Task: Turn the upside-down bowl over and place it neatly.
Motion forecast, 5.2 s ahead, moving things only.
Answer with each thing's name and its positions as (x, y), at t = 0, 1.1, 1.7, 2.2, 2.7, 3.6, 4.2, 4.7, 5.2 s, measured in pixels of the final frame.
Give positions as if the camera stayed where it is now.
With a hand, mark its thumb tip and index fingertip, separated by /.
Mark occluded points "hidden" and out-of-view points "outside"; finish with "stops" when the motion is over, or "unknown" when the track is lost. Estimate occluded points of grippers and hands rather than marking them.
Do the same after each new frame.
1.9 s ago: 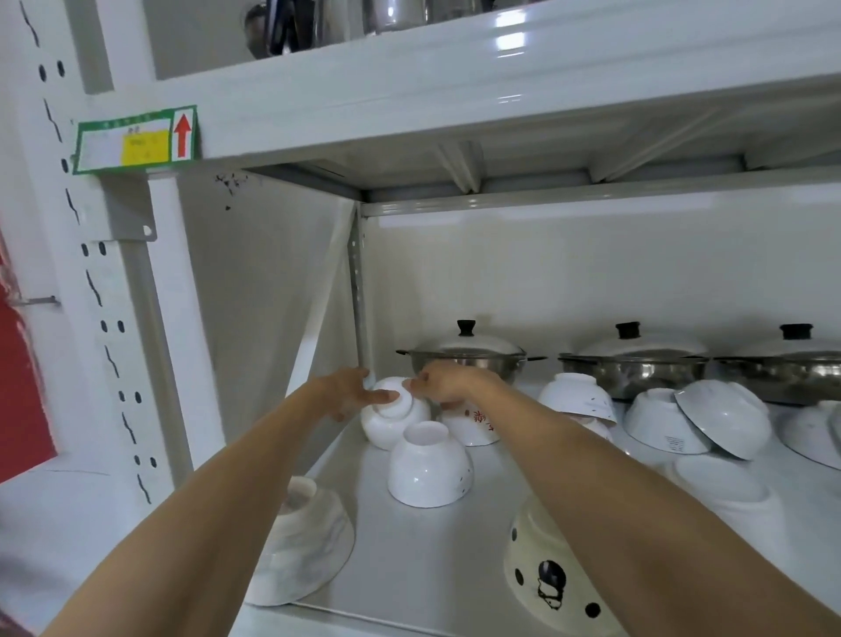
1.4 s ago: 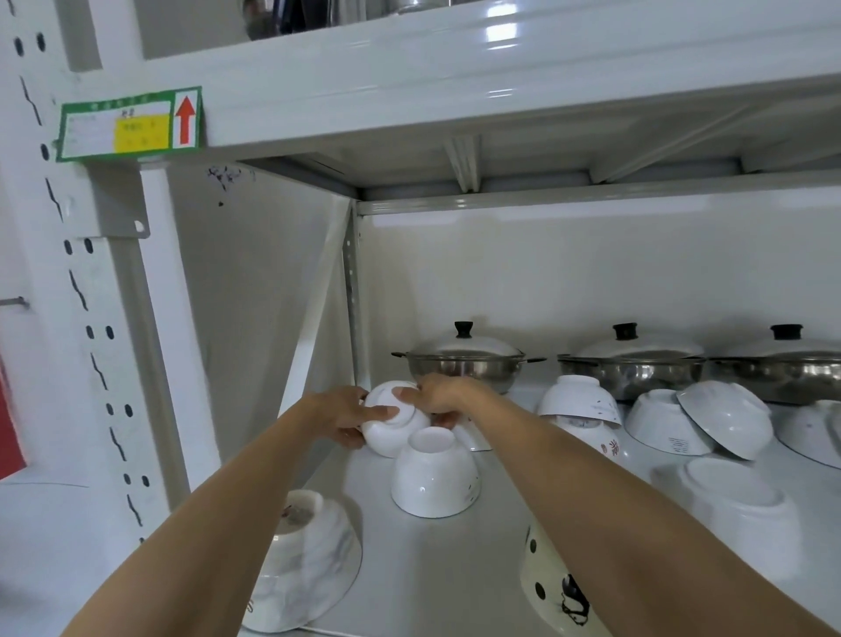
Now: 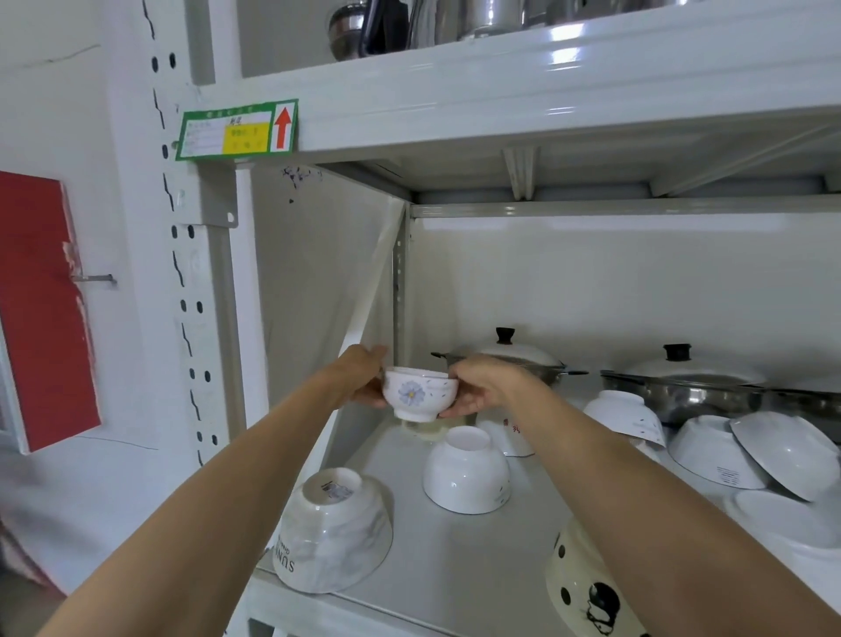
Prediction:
white bowl with blue flower: (419, 394) (405, 421) stops
plain cream bowl: (423, 428) (423, 428) (435, 387) (437, 379) (444, 338) (449, 371) (440, 386) (442, 389) (469, 388)
left hand: (384, 357)/(384, 377) (385, 385)/(382, 387) (427, 378)/(406, 393) (430, 372)/(409, 387) (438, 364)/(416, 340) (425, 373)/(419, 375) (412, 391)/(408, 389) (412, 393)/(406, 388) (477, 397)/(473, 394)
right hand: (453, 383)/(440, 392) (450, 376)/(444, 384) (450, 387)/(452, 403) (451, 382)/(453, 393) (485, 324)/(468, 347) (465, 372)/(461, 376) (473, 397)/(464, 400) (478, 395)/(473, 388) (489, 385)/(496, 401)

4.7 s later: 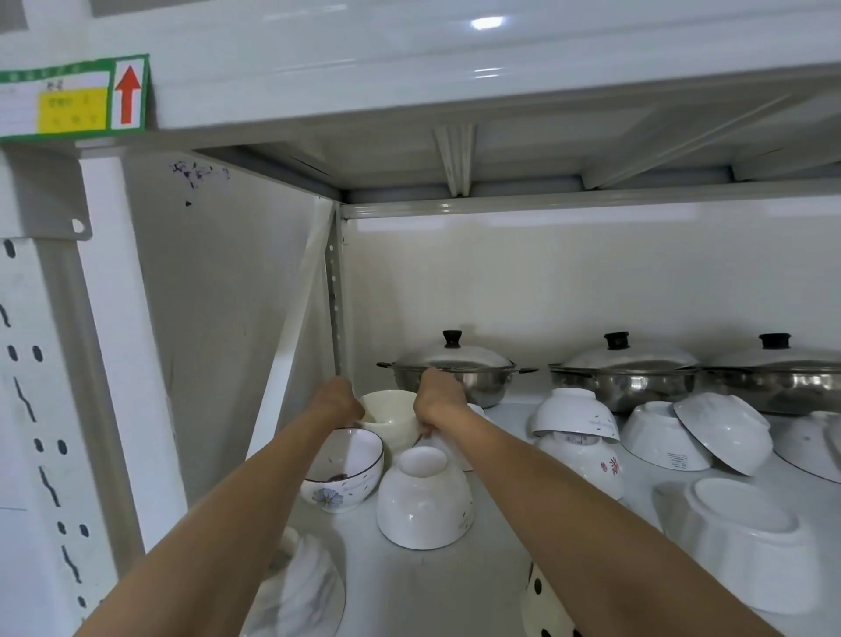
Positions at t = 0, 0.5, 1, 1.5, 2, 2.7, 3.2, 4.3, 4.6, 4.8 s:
plain cream bowl: (389, 419) (420, 428) stops
white bowl with red characters: (470, 423) (470, 423) (491, 451) (490, 440) (493, 421) (486, 372) (486, 406) (479, 422) stops
left hand: (358, 414)/(351, 408) (430, 413)/(426, 411) (447, 410)/(435, 424) (459, 418)/(454, 433) (459, 388)/(455, 402) (455, 336)/(461, 365) (500, 410)/(472, 405) (439, 419)/(419, 416) (420, 456)/(398, 462) (426, 457)/(403, 476)
right hand: (430, 408)/(425, 401) (441, 397)/(450, 415) (482, 415)/(478, 418) (476, 447)/(487, 445) (498, 426)/(499, 411) (510, 335)/(490, 356) (510, 397)/(499, 398) (476, 389)/(482, 403) (443, 444)/(466, 465) (431, 447)/(462, 477)

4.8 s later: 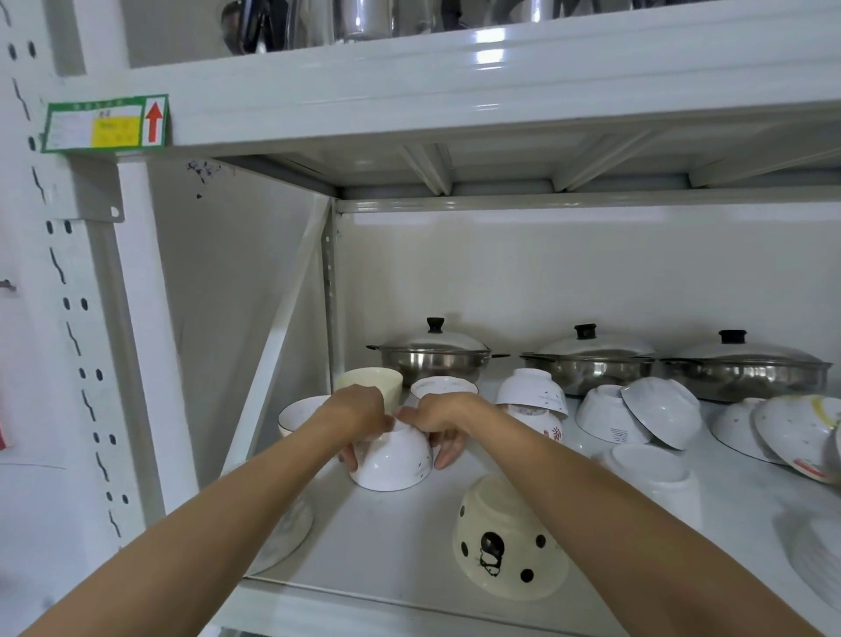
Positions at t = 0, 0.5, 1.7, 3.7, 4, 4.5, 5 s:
larger white bowl with dark rim: (390, 454) (404, 451) (425, 404) (398, 433) stops
small white speckled bowl: (531, 390) (531, 390) (531, 390) (539, 390) (539, 391) (525, 356) (535, 344)
left hand: (391, 417)/(370, 431) (393, 420)/(368, 427) (403, 431)/(399, 373) (528, 367)/(510, 393) (533, 365)/(509, 399) (521, 318)/(499, 346) (536, 369)/(519, 312)
right hand: (398, 411)/(425, 439) (410, 413)/(434, 424) (456, 393)/(440, 402) (556, 370)/(559, 403) (547, 376)/(556, 404) (530, 322)/(542, 338) (566, 315)/(545, 353)

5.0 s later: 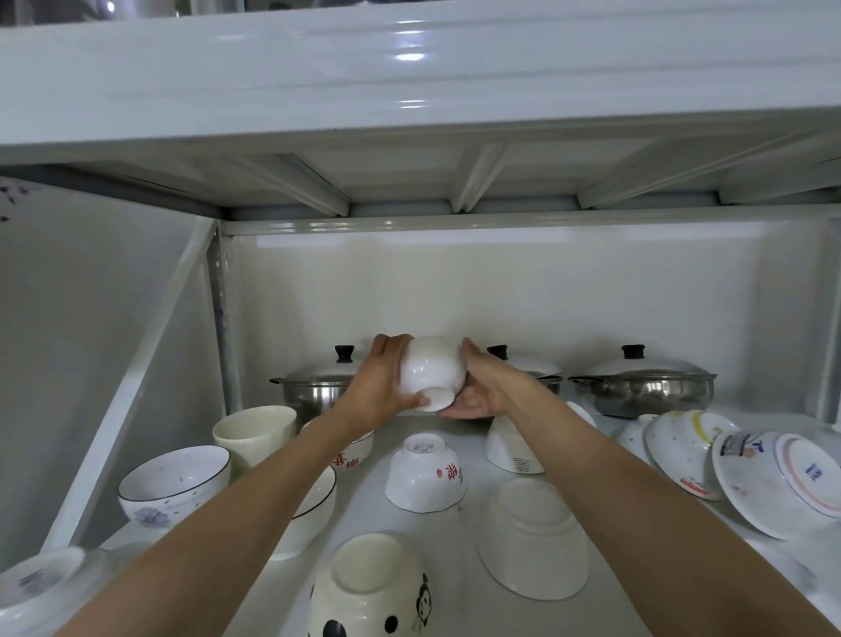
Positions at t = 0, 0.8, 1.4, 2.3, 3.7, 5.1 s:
small white speckled bowl: (431, 373) (420, 406) (425, 415) stops
faceted white bowl with red print: (426, 473) (426, 473) (426, 473) (423, 478) (428, 479) (479, 473)
left hand: (429, 401)/(412, 340) (407, 389)/(404, 401) (414, 413)/(401, 418) (417, 439)/(391, 452) (384, 471)/(394, 474) (523, 412)/(520, 424)
right hand: (461, 341)/(445, 381) (441, 397)/(431, 400) (446, 423)/(443, 422) (425, 446)/(449, 461) (463, 455)/(448, 451) (581, 394)/(577, 406)

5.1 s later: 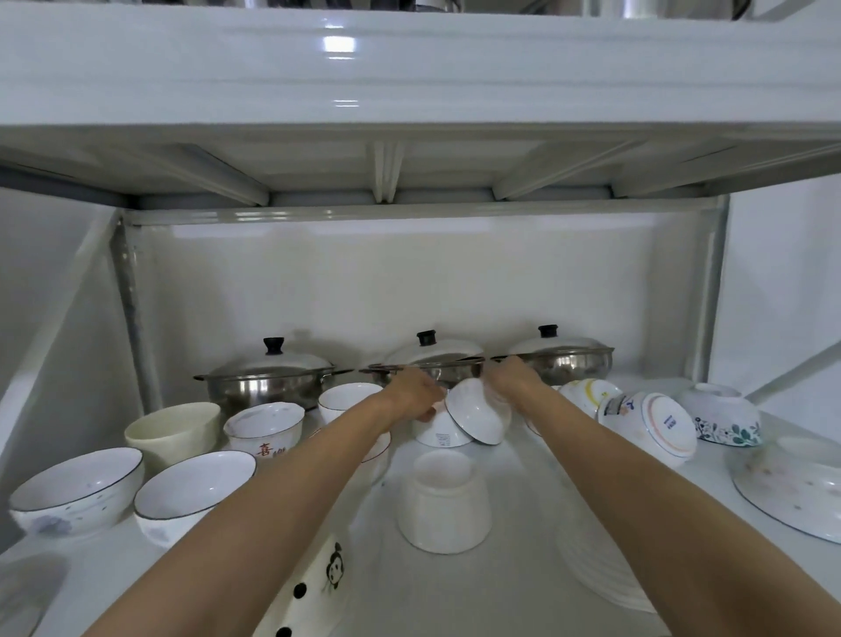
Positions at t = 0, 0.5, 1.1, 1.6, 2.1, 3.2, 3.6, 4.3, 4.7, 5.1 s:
white bowl with black rim: (478, 410) (481, 409) (491, 387) (495, 423) (502, 441) stops
white bowl with small gray print: (442, 426) (442, 426) (442, 426) (442, 426) (442, 426) (444, 419) (440, 406) (430, 378) (434, 397) (428, 415)
left hand: (441, 390)/(437, 401) (470, 384)/(455, 398) (489, 407)/(471, 368) (468, 436)/(466, 412) (456, 435)/(470, 435) (433, 399)/(425, 408) (429, 393)/(423, 399) (433, 405)/(409, 378) (411, 386)/(426, 386) (396, 398)/(393, 395)
right hand: (494, 371)/(492, 382) (485, 372)/(490, 402) (515, 352)/(504, 373) (525, 417)/(516, 422) (532, 433)/(526, 432) (452, 389)/(463, 402) (443, 380)/(451, 398) (452, 360)/(445, 384) (458, 386)/(450, 389) (458, 399)/(454, 398)

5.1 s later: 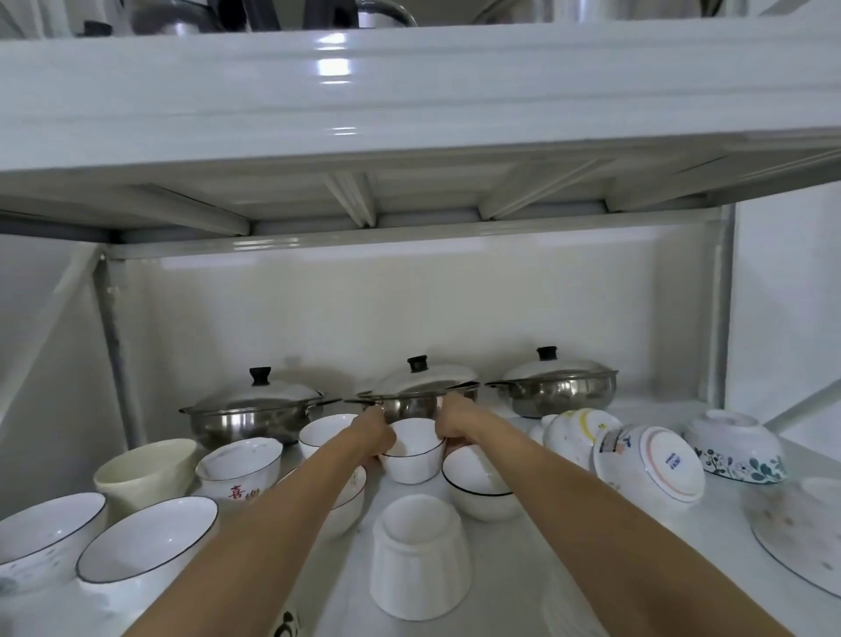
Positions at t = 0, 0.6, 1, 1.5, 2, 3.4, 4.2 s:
pink-rimmed cartoon bowl: (650, 468) (650, 468) (650, 468) (718, 484) (704, 479) (691, 522) (668, 521)
left hand: (376, 433)/(375, 429) (392, 434)/(397, 425) (504, 399)/(503, 411) (666, 443)/(615, 462) (673, 453)/(645, 457) (642, 509)/(641, 499) (607, 424)/(568, 448)
right hand: (445, 432)/(440, 431) (441, 423)/(460, 424) (537, 379)/(534, 380) (639, 398)/(664, 422) (645, 411)/(676, 460) (721, 494)/(706, 492) (593, 403)/(610, 442)

